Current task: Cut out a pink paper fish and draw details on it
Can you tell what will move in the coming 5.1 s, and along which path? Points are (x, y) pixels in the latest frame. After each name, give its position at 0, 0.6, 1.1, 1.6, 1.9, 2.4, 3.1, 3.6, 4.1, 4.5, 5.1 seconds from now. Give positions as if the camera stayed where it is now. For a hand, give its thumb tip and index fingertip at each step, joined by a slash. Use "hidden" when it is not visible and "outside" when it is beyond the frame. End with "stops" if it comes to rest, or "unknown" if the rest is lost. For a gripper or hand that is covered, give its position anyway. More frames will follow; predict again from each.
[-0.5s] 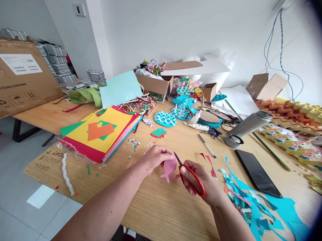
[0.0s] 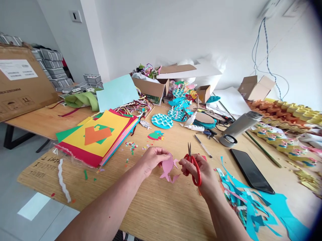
red-handled scissors: (192, 165) (188, 167) (202, 165) (191, 168) (182, 175) stops
pink paper fish: (167, 166) (171, 174) (178, 152) (167, 150) (163, 146) (164, 147) stops
left hand: (174, 156)/(171, 157) (178, 172)/(178, 158) (169, 147)/(178, 149) (175, 154)/(174, 155) (170, 149)/(169, 149) (173, 152)/(171, 151) stops
right hand: (180, 160)/(185, 162) (178, 166)/(183, 165) (189, 158)/(196, 162) (179, 162)/(185, 165) (173, 167)/(177, 173) stops

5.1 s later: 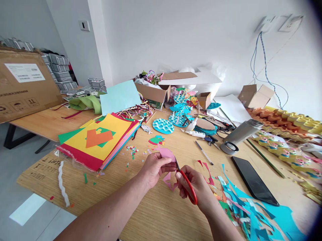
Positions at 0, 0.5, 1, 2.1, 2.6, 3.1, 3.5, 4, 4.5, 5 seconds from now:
red-handled scissors: (185, 181) (185, 180) (185, 179) (185, 187) (185, 188) (184, 187) stops
left hand: (175, 159)/(174, 159) (175, 159)/(174, 158) (173, 157)/(173, 157) (166, 154)/(165, 153) (170, 159)/(167, 157) (172, 161)/(168, 158) (172, 162)/(168, 157) stops
right hand: (173, 174)/(180, 179) (173, 174)/(181, 179) (173, 174)/(181, 178) (173, 184)/(180, 187) (170, 187)/(179, 188) stops

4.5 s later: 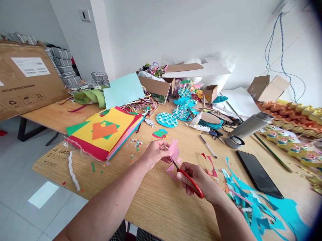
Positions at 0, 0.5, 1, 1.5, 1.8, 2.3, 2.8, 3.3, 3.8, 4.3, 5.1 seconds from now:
red-handled scissors: (186, 177) (186, 177) (186, 177) (186, 177) (186, 177) (186, 177) (198, 174) (221, 190) (199, 213) (194, 209) (194, 209)
pink paper fish: (174, 150) (174, 150) (174, 150) (174, 150) (174, 150) (174, 150) (170, 145) (171, 145) (170, 144) (170, 144) (176, 152)
left hand: (175, 154)/(172, 148) (176, 154)/(172, 148) (174, 154)/(172, 148) (174, 154)/(172, 148) (176, 153)/(172, 148) (175, 153)/(172, 148) (173, 148)/(168, 144) (174, 148)/(169, 144) (172, 147)/(168, 145) (171, 148)/(168, 145) (178, 154)/(176, 153)
right hand: (173, 176)/(182, 178) (172, 176)/(182, 178) (173, 177)/(182, 178) (173, 178)/(183, 178) (173, 177)/(183, 177) (173, 176)/(182, 177) (188, 172)/(194, 176) (211, 178)/(222, 186) (197, 211)/(201, 212) (185, 176)/(187, 171) (213, 170)/(212, 171)

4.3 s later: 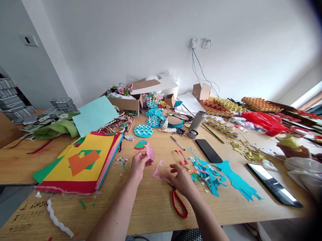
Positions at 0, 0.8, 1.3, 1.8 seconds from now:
pink paper fish: (150, 153) (156, 158) (166, 169) (145, 143)
left hand: (152, 156)/(149, 154) (157, 160)/(156, 159) (163, 172)/(164, 166) (138, 149)/(136, 149)
right hand: (167, 174)/(168, 169) (182, 161)/(183, 163) (165, 163)/(170, 165) (148, 140)/(149, 143)

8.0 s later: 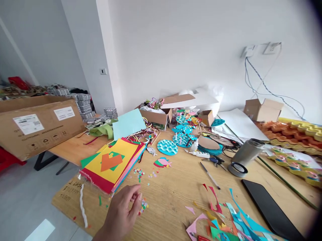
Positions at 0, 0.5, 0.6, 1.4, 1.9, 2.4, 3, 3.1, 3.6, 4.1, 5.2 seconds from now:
red-handled scissors: (202, 238) (202, 238) (202, 238) (202, 238) (202, 238) (202, 238) outside (222, 238) (287, 235) (208, 201) (232, 199)
pink paper offcut: (195, 228) (195, 228) (195, 228) (195, 228) (195, 228) (195, 228) (195, 228) (213, 226) (225, 237) stops
left hand: (139, 194)/(142, 186) (151, 158)/(153, 155) (149, 158)/(151, 154) (142, 158)/(146, 155) (144, 159)/(147, 156) (146, 160)/(147, 158) (149, 162)/(148, 160) stops

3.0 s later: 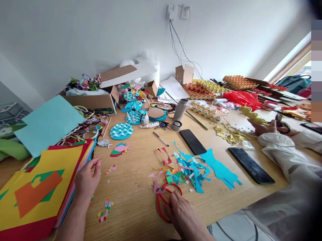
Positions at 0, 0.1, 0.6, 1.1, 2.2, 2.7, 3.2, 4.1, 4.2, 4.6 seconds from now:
red-handled scissors: (165, 199) (172, 190) (201, 170) (155, 179) (173, 158) (160, 179) (143, 206) stops
pink paper offcut: (158, 186) (167, 178) (173, 186) (173, 186) (173, 186) (173, 186) hidden hidden hidden hidden
left hand: (99, 163)/(100, 159) (100, 163)/(100, 159) (99, 163)/(100, 160) (101, 163)/(101, 160) (101, 163)/(102, 160) (99, 163)/(101, 159) (82, 163)/(82, 156) (46, 173)/(48, 166) (47, 172)/(49, 166) (53, 171)/(56, 164)
right hand: (171, 202)/(170, 207) (176, 193)/(177, 199) (204, 173)/(209, 187) (162, 191)/(163, 199) (175, 160)/(176, 166) unknown

